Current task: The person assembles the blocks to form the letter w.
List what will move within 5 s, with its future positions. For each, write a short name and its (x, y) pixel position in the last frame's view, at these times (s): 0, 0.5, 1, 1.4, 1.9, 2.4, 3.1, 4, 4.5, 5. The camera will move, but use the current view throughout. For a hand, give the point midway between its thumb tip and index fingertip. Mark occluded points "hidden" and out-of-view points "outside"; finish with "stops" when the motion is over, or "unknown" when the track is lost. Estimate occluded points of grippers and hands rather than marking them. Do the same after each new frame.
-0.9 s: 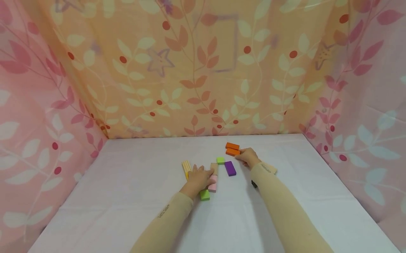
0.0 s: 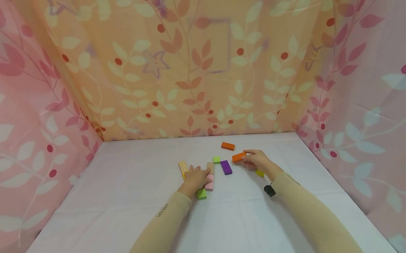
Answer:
orange rectangular block: (239, 157) (239, 165) (237, 181) (236, 182) (233, 181) stops
yellow square block: (260, 173) (260, 173) (260, 173) (260, 173) (260, 173) (260, 173) (260, 173) (261, 171) (260, 177) (248, 185)
right hand: (243, 154) (242, 161) (235, 175) (235, 181) (233, 182) (232, 182) (233, 180) (261, 174) (259, 180) (246, 189)

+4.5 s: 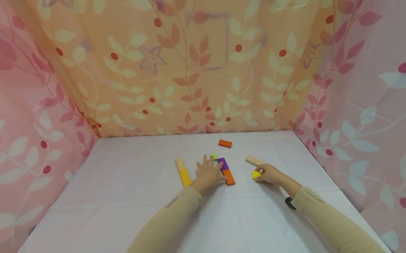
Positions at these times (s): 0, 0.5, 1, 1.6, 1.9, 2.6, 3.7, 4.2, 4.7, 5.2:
yellow square block: (256, 175) (244, 183) (241, 186) stops
long plain wooden block: (256, 162) (256, 162) (256, 162) (256, 162) (256, 162) (256, 162) (255, 162) (252, 166) (247, 171) (247, 173)
right hand: (255, 178) (243, 186) (239, 187) (238, 187) (240, 182) (263, 163) (259, 162) (254, 159) (247, 167) (246, 168)

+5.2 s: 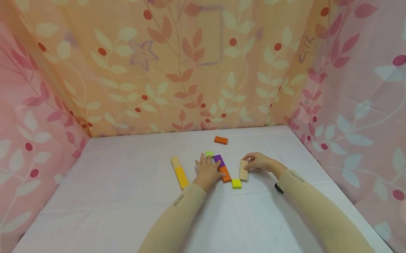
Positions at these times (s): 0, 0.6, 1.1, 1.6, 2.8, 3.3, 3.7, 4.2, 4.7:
orange rectangular block: (221, 141) (221, 141) (221, 140) (223, 141) (243, 150) (244, 152) stops
right hand: (243, 165) (232, 143) (224, 141) (227, 143) (243, 144) (243, 151) stops

